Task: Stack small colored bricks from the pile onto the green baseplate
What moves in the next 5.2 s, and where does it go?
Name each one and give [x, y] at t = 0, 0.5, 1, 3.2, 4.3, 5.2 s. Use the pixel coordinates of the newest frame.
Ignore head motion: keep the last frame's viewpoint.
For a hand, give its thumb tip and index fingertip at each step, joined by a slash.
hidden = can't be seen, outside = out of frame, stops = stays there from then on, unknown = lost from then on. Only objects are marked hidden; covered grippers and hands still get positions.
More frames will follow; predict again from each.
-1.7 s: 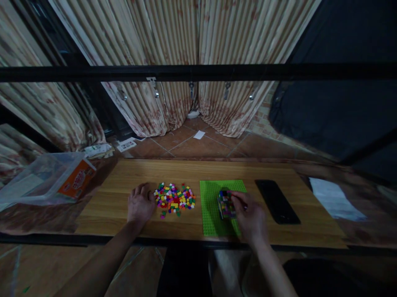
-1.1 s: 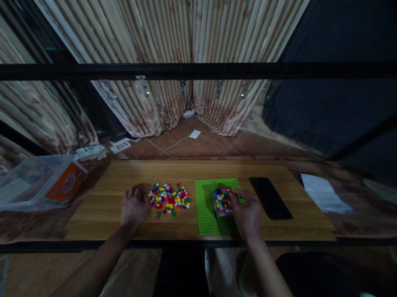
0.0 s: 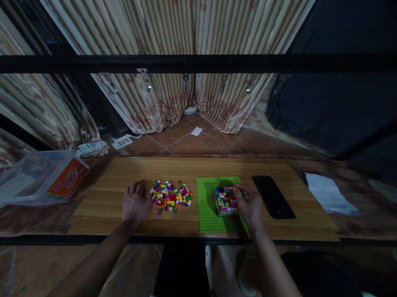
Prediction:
left hand: [146, 190]/[146, 184] [146, 191]/[147, 183] [146, 189]/[145, 183] [147, 187]/[145, 182] [148, 209]/[145, 202] [155, 221]/[158, 217]
right hand: [235, 188]/[232, 187] [234, 187]/[229, 188] [265, 190]/[282, 189] unknown

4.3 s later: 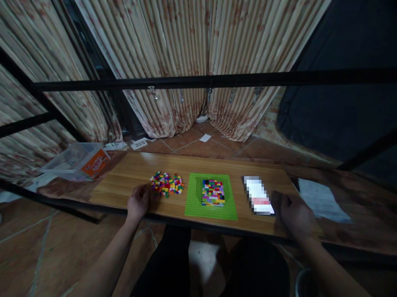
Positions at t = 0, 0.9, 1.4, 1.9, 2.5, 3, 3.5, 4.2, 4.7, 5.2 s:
left hand: [147, 191]/[146, 187] [150, 200]/[154, 198] [154, 199]/[156, 198] [195, 190]/[201, 188] [218, 182]/[222, 184] [216, 182]/[220, 183] [218, 181]/[221, 183] [169, 198]/[172, 195] [169, 197]/[174, 193] [172, 193]/[174, 193]

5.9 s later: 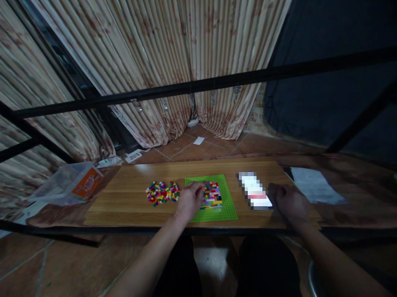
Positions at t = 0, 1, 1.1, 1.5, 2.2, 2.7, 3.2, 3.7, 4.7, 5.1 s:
left hand: [202, 190]/[207, 188] [213, 185]/[214, 189] [213, 185]/[214, 188] [213, 185]/[217, 184] [213, 187]/[217, 181] [186, 204]/[187, 192] [175, 205]/[177, 200] [179, 199]/[181, 195] [182, 199]/[184, 197] [181, 197]/[184, 197]

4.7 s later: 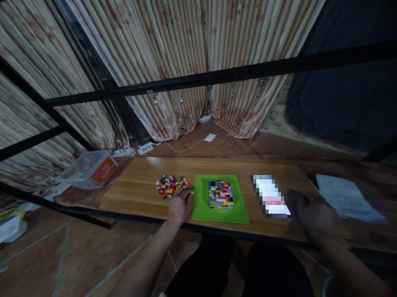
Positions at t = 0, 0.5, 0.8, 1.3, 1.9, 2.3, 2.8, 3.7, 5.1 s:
left hand: [190, 194]/[193, 193] [190, 193]/[193, 193] [208, 181]/[210, 181] [227, 182]/[229, 182] [225, 183]/[229, 183] [225, 183]/[229, 183] [216, 180]/[220, 177] [191, 195]/[195, 194] [227, 183]/[231, 182]

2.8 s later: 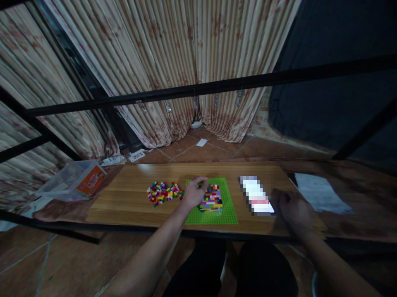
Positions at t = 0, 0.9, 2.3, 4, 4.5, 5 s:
left hand: [206, 184]/[209, 181] [182, 200]/[187, 199] [216, 187]/[220, 185] [208, 212]/[200, 196] [201, 209]/[199, 195] [182, 203]/[186, 202]

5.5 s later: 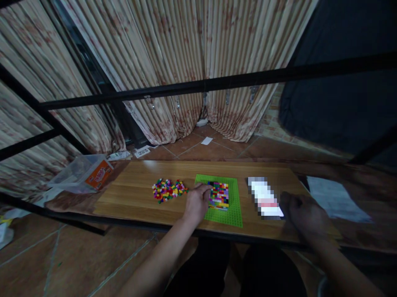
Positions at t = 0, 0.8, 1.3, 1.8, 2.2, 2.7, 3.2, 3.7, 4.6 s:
small green brick: hidden hidden hidden hidden hidden [188, 192] [189, 191] [200, 184] hidden
left hand: [209, 191]/[215, 190] [225, 188]/[228, 192] [224, 188]/[226, 181] [226, 190]/[226, 187] [225, 190]/[226, 182] [180, 201]/[182, 196] [188, 193]/[192, 193] [199, 190]/[203, 188] [224, 186]/[230, 186]

